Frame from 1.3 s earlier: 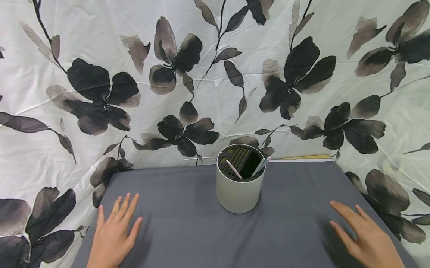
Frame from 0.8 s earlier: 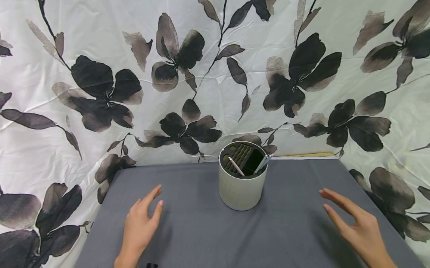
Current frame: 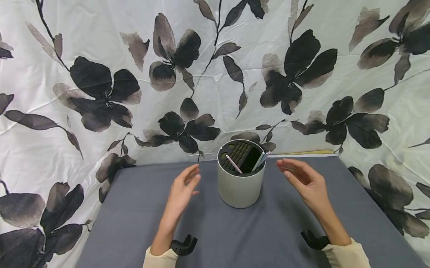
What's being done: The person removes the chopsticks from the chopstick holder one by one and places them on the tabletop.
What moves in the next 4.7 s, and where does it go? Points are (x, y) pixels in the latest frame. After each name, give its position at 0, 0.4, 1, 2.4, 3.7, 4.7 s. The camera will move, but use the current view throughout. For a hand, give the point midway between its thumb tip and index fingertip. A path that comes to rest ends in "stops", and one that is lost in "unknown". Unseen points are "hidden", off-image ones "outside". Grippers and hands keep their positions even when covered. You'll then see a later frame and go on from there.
light blue chopstick: (259, 162) (259, 162) (261, 162) (288, 144) (298, 188) (280, 216)
left hand: (204, 170) (215, 162) (225, 159) stops
right hand: (290, 168) (277, 160) (269, 164) (299, 138) (299, 168) (280, 196)

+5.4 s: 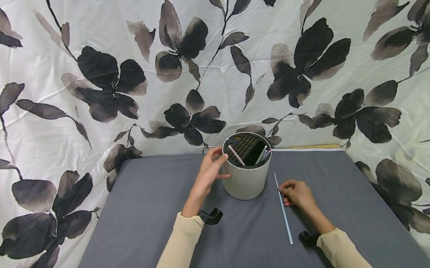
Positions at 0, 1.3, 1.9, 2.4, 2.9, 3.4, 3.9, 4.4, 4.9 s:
pink chopstick: (266, 156) (266, 156) (265, 157) (263, 159) (270, 153) (302, 147) (327, 137) (303, 160) (300, 188)
right hand: (285, 190) (275, 163) (270, 164) (269, 163) (272, 157) (301, 146) (329, 135) (309, 147) (301, 174)

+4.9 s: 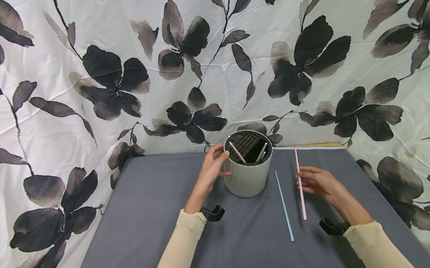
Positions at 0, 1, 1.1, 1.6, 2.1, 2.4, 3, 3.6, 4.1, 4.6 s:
pink chopstick: (300, 185) (303, 203) (304, 203) (309, 202) (308, 203) (309, 207) stops
light blue chopstick: (263, 156) (263, 156) (263, 156) (263, 156) (263, 156) (263, 156) (263, 156) (263, 156) (263, 156) (276, 153)
right hand: (302, 172) (306, 192) (307, 193) (312, 192) (313, 192) (309, 184) (285, 167) (267, 161) (267, 159) (279, 154)

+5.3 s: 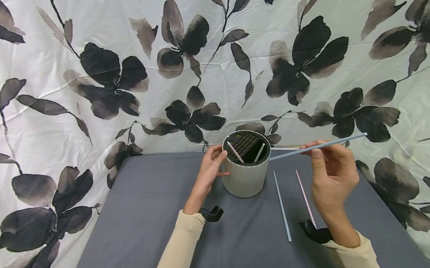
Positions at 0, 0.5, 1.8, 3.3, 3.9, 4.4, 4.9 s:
light blue chopstick: (318, 147) (304, 158) (293, 205) stops
pale green chopstick: (259, 153) (259, 153) (259, 153) (259, 153) (259, 153) (258, 152) (263, 144)
right hand: (320, 145) (313, 150) (295, 189) (284, 173) (271, 161) (261, 162) (265, 152)

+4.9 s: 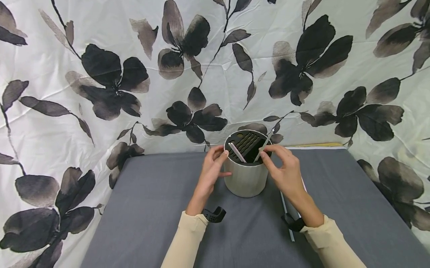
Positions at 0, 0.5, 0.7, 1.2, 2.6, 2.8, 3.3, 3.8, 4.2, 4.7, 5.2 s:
pale green chopstick: (265, 145) (295, 146) (312, 147) (324, 148) (335, 207) (335, 209) (334, 209) (341, 215) stops
right hand: (267, 153) (294, 146) (311, 145) (328, 147) (336, 192) (335, 194) (335, 191) (325, 169) (295, 165) (259, 166) (249, 164)

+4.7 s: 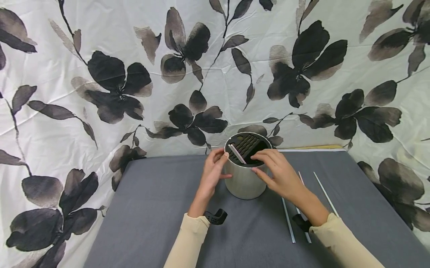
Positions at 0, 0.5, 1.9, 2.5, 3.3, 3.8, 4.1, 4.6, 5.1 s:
pink chopstick: (238, 154) (238, 154) (282, 144) (321, 142) (316, 185) (317, 198) stops
right hand: (258, 165) (248, 163) (288, 142) (325, 138) (319, 172) (317, 183) (317, 185) (316, 188) (317, 190)

